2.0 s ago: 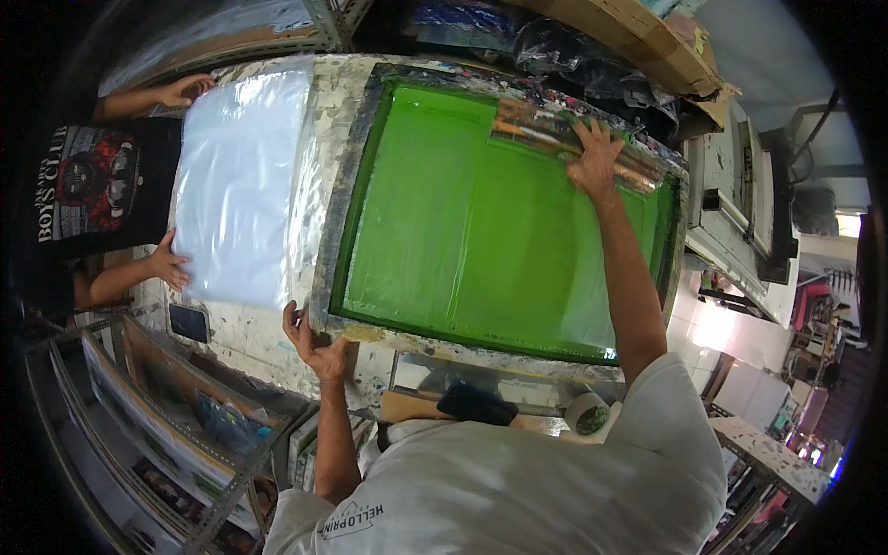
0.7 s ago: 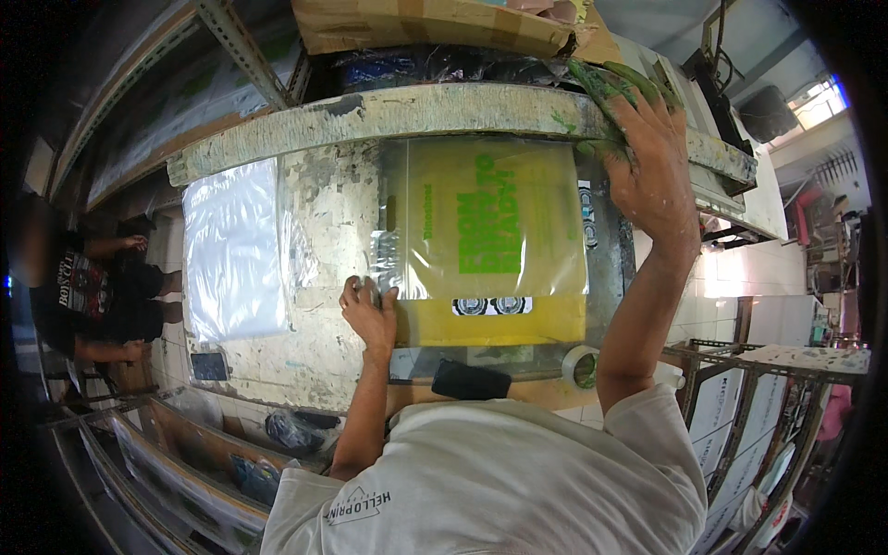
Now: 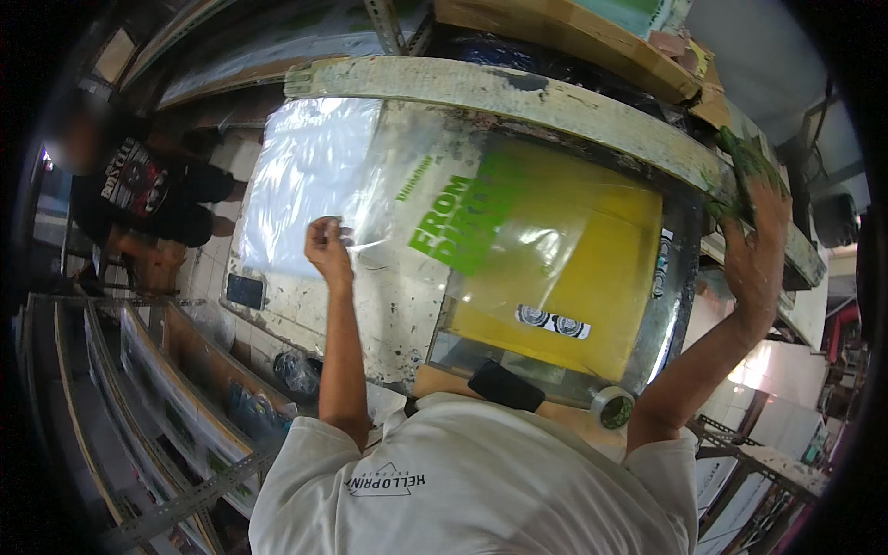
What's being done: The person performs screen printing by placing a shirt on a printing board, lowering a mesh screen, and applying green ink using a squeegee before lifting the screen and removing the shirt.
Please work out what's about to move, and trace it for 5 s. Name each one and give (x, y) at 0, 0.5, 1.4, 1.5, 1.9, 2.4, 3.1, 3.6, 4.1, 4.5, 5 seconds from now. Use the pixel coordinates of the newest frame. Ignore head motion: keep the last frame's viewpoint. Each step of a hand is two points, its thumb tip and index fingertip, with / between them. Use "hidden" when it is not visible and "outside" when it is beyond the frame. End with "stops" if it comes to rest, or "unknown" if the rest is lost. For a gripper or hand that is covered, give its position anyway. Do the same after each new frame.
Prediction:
green mesh printing screen: (555, 105) (556, 103) (552, 108) (554, 110) (582, 133) (589, 136) (569, 166) (538, 221) (535, 218) (535, 218) (543, 221)
wooden squeegee: hidden hidden hidden hidden (643, 124) (643, 124) (643, 124) (643, 124) (600, 136) (588, 222) (579, 308)
clear plastic bag: (458, 215) (310, 189) (189, 169) (189, 169) hidden hidden hidden hidden hidden hidden hidden
clear plastic bag: hidden hidden (425, 240) (451, 229) (551, 228) (576, 239) (607, 259) stops
left hand: (335, 220)/(334, 219) (251, 259)/(236, 273) (441, 262)/(429, 226) (459, 275)/(455, 238) (567, 268)/(574, 227) (581, 289)/(595, 250) (392, 211)/(381, 185) (394, 296)/(356, 277) (400, 299)/(361, 278) (400, 300)/(362, 276) (411, 302)/(366, 267)
right hand: (733, 210)/(746, 167) (733, 220)/(749, 179) (727, 222)/(740, 177) (729, 224)/(741, 180) (720, 221)/(734, 171) (720, 221)/(732, 174) (687, 279)/(701, 241) (608, 254)/(620, 212) (607, 145)/(600, 120) (600, 236)/(592, 219) (591, 323)/(588, 297)

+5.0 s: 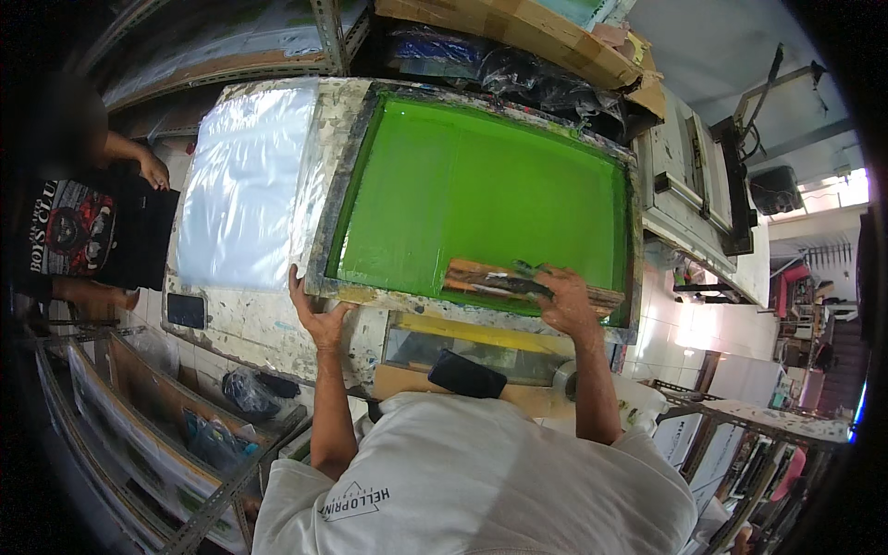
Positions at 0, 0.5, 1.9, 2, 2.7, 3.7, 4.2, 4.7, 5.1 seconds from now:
green mesh printing screen: (483, 208) (482, 209) (568, 126) (569, 124) (551, 118) (503, 103) (500, 101) (502, 111) (540, 122)
wooden squeegee: (534, 287) (526, 221) (570, 105) stops
clear plastic bag: (571, 234) (571, 234) (571, 234) (571, 234) (521, 226) (279, 202) stops
clear plastic bag: hidden hidden hidden hidden hidden hidden (247, 195) (371, 231) (461, 223)
left hand: (359, 301)/(308, 270) (348, 301)/(314, 281) (364, 227)/(334, 208) (374, 238)/(347, 222) (412, 259)/(401, 255) (185, 273)/(181, 285) (258, 268)/(255, 269) (384, 261)/(373, 230) (475, 246)/(475, 206)
right hand: (542, 303)/(536, 278) (519, 244)/(529, 209) (671, 208)/(686, 167) (672, 203)/(687, 162) (677, 199)/(692, 158) (687, 205)/(701, 168) (688, 208)/(703, 172) (682, 212)/(696, 173) (679, 212)/(691, 168)

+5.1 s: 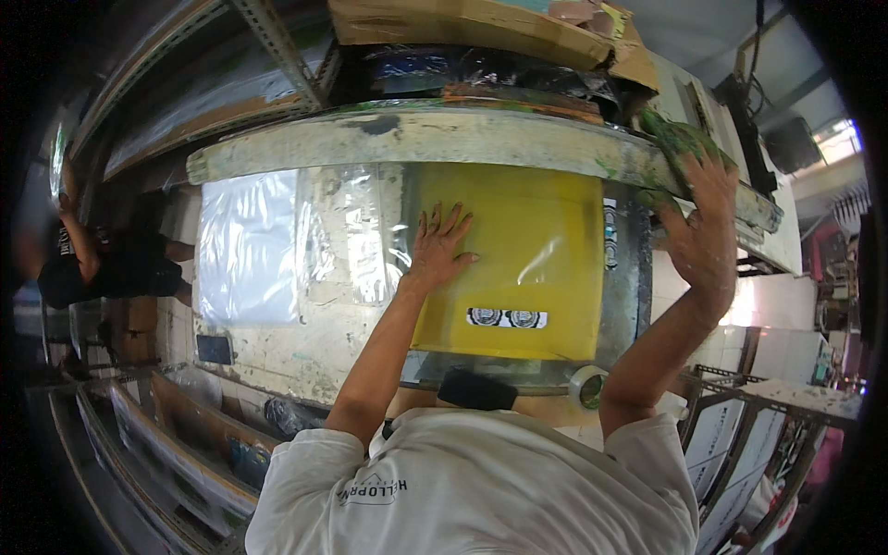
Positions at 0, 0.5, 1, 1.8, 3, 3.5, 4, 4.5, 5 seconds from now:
green mesh printing screen: (486, 132) (498, 136) (492, 137) (494, 135) (476, 221) stops
wooden squeegee: (523, 101) (523, 101) (523, 101) (523, 101) (523, 101) (524, 121) (521, 226) (519, 304) (521, 219)
clear plastic bag: (458, 239) (480, 240) (503, 242) (502, 242) hidden hidden hidden hidden hidden
right hand: (667, 200)/(673, 145) (658, 199)/(671, 144) (657, 201)/(669, 148) (660, 205)/(672, 150) (560, 260)/(565, 216) (530, 127)/(519, 102) (538, 233)/(526, 216) (542, 312)/(532, 285) (532, 243)/(526, 204)

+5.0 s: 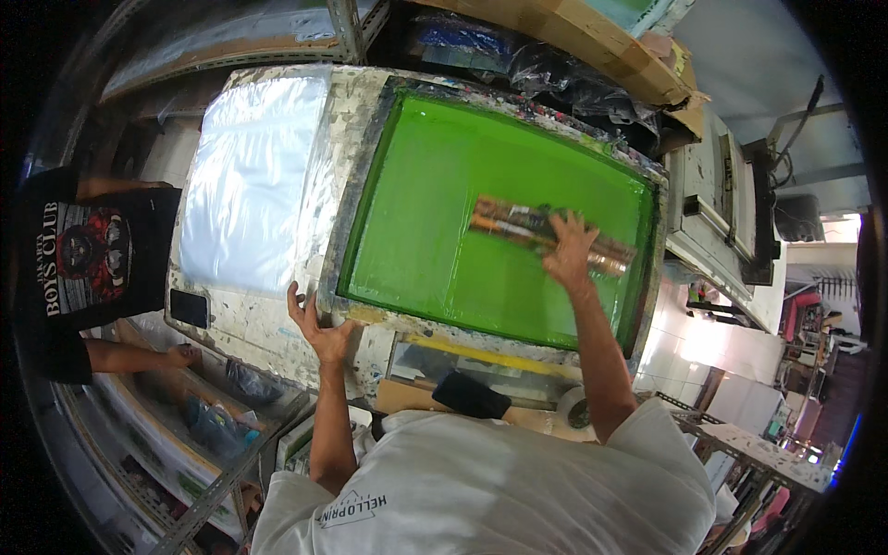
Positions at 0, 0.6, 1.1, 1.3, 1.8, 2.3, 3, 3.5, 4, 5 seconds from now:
green mesh printing screen: (499, 219) (499, 220) (521, 205) (533, 161) (546, 143) (541, 137) (526, 118) (524, 113) (528, 129) (540, 146)
wooden squeegee: (554, 234) (570, 140) (600, 136) stops
clear plastic bag: hidden hidden hidden (556, 295) (550, 269) (536, 265) (202, 219) (68, 167) hidden hidden
clear plastic bag: hidden hidden hidden hidden hidden hidden hidden (255, 198) (426, 235) (522, 255)
left hand: (360, 315)/(317, 289) (352, 314)/(315, 291) (313, 271)/(252, 257) (299, 208)/(226, 189) (423, 282)/(412, 272) (379, 245)/(375, 249) (233, 279)/(216, 279) (281, 247)/(279, 247) (438, 278)/(431, 236) (535, 304)/(542, 264)
right hand: (550, 256)/(553, 215) (561, 155)/(568, 111) (605, 364)/(619, 321) (673, 310)/(702, 269) (700, 285)/(731, 239) (703, 273)/(732, 230) (709, 279)/(735, 239) (708, 275)/(735, 236) (705, 283)/(734, 243) (702, 279)/(733, 241)

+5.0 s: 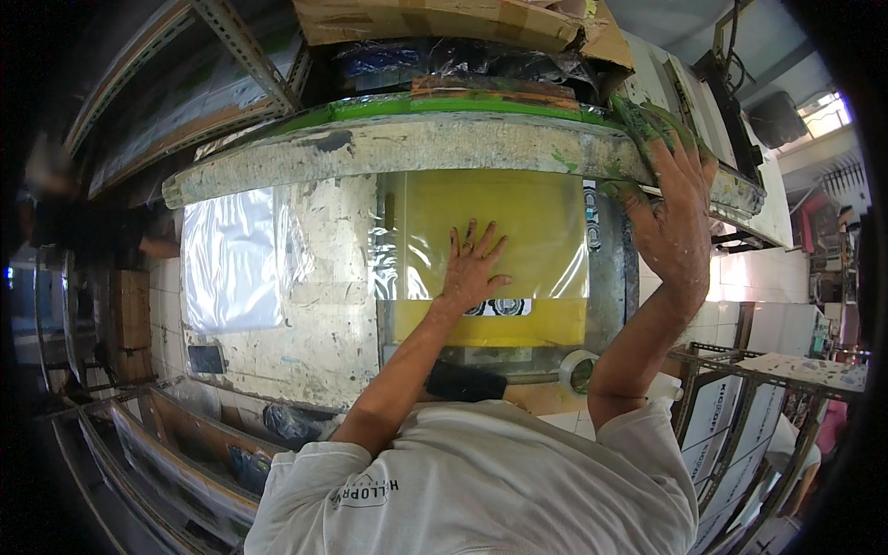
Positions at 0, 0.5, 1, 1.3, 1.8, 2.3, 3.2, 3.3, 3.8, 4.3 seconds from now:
green mesh printing screen: (469, 130) (466, 133) (456, 202) (457, 212) (448, 213) (451, 213) (453, 207) (453, 207) (457, 211) (468, 194)
wooden squeegee: (495, 92) (495, 92) (495, 92) (495, 92) (484, 113) (483, 267) (482, 189) (479, 158) (472, 109) (492, 99)
left hand: (509, 280)/(504, 239) (498, 267)/(482, 222) (327, 313)/(270, 296) (354, 330)/(295, 318) (355, 326)/(300, 314) (359, 329)/(300, 313) (353, 331)/(299, 311) (352, 332)/(299, 312) (348, 329)/(300, 315) (309, 302)/(252, 297)
right hand: (628, 187)/(643, 131) (624, 198)/(641, 146) (564, 330)/(564, 278) (510, 173)/(508, 135) (497, 120)/(484, 99) (520, 272)/(509, 258) (497, 211)/(502, 174) (494, 182)/(498, 145) (493, 131)/(486, 89) (564, 324)/(567, 272)

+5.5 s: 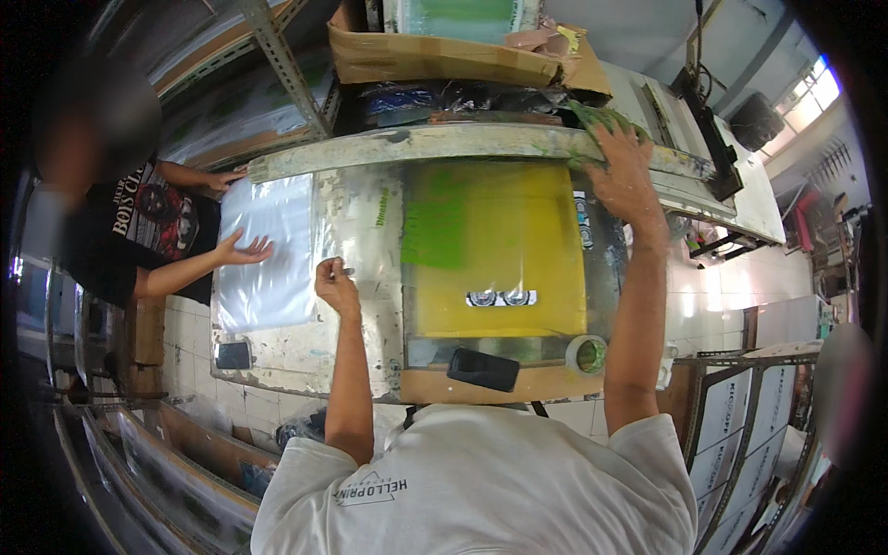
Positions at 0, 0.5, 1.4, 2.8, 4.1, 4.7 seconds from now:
green mesh printing screen: (479, 142) (482, 138) (468, 145) (476, 155) (467, 206) (464, 224)
clear plastic bag: (423, 229) (272, 243) (238, 115) hidden hidden hidden
clear plastic bag: hidden hidden (274, 255) (490, 241) hidden hidden
left hand: (338, 260)/(339, 262) (271, 289)/(258, 289) (298, 279)/(296, 279) (524, 261)/(519, 226) (334, 276)/(298, 259) (371, 316)/(328, 309)
right hand: (590, 165)/(594, 121) (595, 165)/(600, 124) (596, 167)/(599, 126) (591, 164)/(591, 118) (574, 281)/(573, 239) (505, 147)/(494, 125)

